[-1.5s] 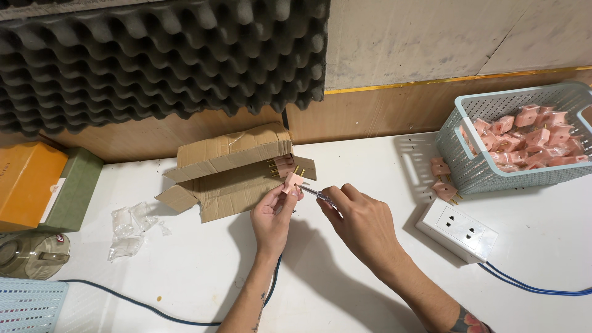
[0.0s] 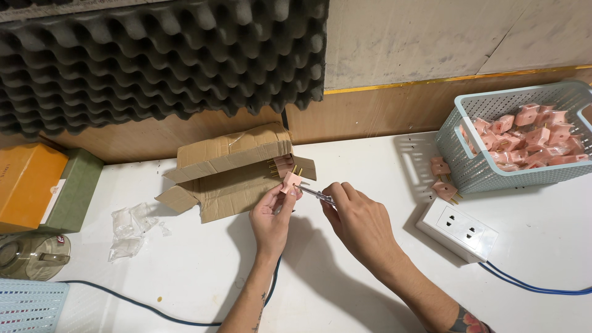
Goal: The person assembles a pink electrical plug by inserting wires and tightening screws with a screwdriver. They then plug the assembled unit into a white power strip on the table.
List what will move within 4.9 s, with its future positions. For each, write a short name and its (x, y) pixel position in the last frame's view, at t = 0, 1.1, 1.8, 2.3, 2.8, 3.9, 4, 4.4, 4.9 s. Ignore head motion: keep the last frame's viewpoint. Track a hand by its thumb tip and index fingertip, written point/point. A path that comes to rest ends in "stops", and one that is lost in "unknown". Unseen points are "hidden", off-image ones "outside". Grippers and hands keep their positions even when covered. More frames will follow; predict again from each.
clear-handled screwdriver: (321, 196) (317, 194) (320, 196) (312, 193) (311, 197) (339, 174) (338, 182) (326, 193) (326, 195)
left hand: (294, 192)/(290, 182) (294, 192)/(289, 183) (290, 190)/(284, 181) (283, 191)/(274, 183) (285, 192)/(276, 183) (298, 191)/(299, 184) (294, 189)/(294, 182) stops
right hand: (325, 205)/(328, 196) (323, 200)/(328, 199) (322, 207)/(327, 199) (316, 199)/(319, 200) (313, 196)/(315, 209) (338, 183)/(344, 174) (337, 190)/(341, 181) (327, 200)/(326, 192) (327, 201)/(324, 195)

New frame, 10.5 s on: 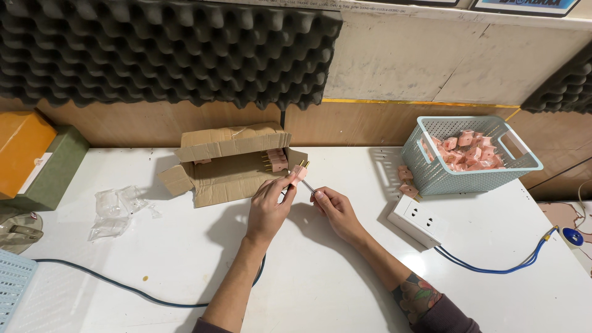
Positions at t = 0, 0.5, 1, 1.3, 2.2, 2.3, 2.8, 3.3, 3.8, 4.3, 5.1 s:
pink two-pin plug: (300, 172) (300, 172) (300, 171) (297, 170) (295, 171) (295, 171) (296, 170) (288, 167) (287, 167) (287, 166) (281, 166)
clear-handled screwdriver: (311, 189) (311, 189) (310, 186) (309, 186) (308, 188) (308, 188) (307, 187) (346, 173) (343, 178) stops
left hand: (292, 183)/(294, 178) (291, 183)/(294, 179) (303, 184)/(294, 173) (297, 179)/(293, 171) (291, 178)/(289, 173) (291, 178)/(289, 173) (294, 177)/(291, 170) (286, 175)/(280, 165) (286, 174)/(280, 165) (285, 173)/(280, 165) (281, 172)/(276, 166)
right hand: (318, 191)/(308, 202) (318, 191)/(308, 201) (318, 190)/(308, 197) (315, 191)/(307, 196) (315, 191)/(306, 198) (316, 191)/(306, 198) (313, 193)/(307, 196) (353, 179)/(350, 169) (348, 182)/(348, 176) (346, 184)/(347, 179) (394, 222)/(415, 181)

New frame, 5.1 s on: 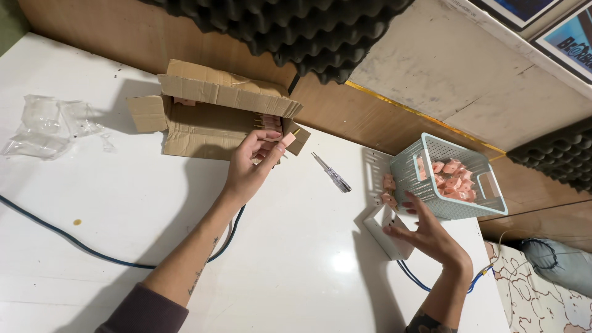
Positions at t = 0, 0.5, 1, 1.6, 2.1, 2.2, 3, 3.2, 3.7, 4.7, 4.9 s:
pink two-pin plug: (288, 140) (285, 138) (287, 139) (287, 140) (319, 172) (325, 182) (335, 202) (333, 206) (323, 202) (327, 213) (327, 213)
white power strip: (389, 232) (389, 230) (381, 214) (326, 214) (320, 215) (326, 219) (326, 219) (326, 220) (308, 215) (302, 217) (301, 217)
left hand: (286, 147)/(280, 138) (281, 143)/(279, 139) (281, 144)/(280, 139) (284, 146)/(280, 137) (316, 183)/(313, 164) (321, 194)/(322, 174) (322, 201)/(331, 200) (317, 200)/(335, 202) (298, 194)/(329, 199) (328, 216)/(333, 212) (326, 216)/(331, 213)
right hand: (381, 230)/(408, 195) (380, 239)/(386, 203) (375, 222)/(380, 189) (317, 232)/(327, 192) (314, 229)/(335, 186) (343, 212)/(358, 182) (376, 203)/(371, 185) (349, 249)/(352, 201) (330, 238)/(331, 200) (323, 238)/(323, 203) (322, 237)/(322, 202)

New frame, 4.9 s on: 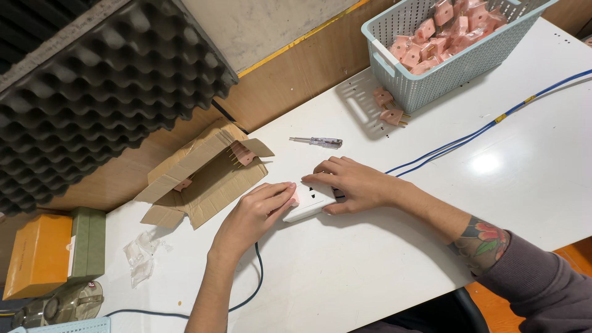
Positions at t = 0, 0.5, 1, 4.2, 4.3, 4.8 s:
left hand: (293, 202)/(299, 194) (289, 204)/(287, 195) (238, 194)/(251, 167) (226, 212)/(234, 125) (303, 206)/(301, 104) unknown
right hand: (326, 210)/(306, 181) (292, 208)/(286, 184) (292, 207)/(285, 189) (227, 242)/(204, 170) (231, 264)/(202, 218) unknown

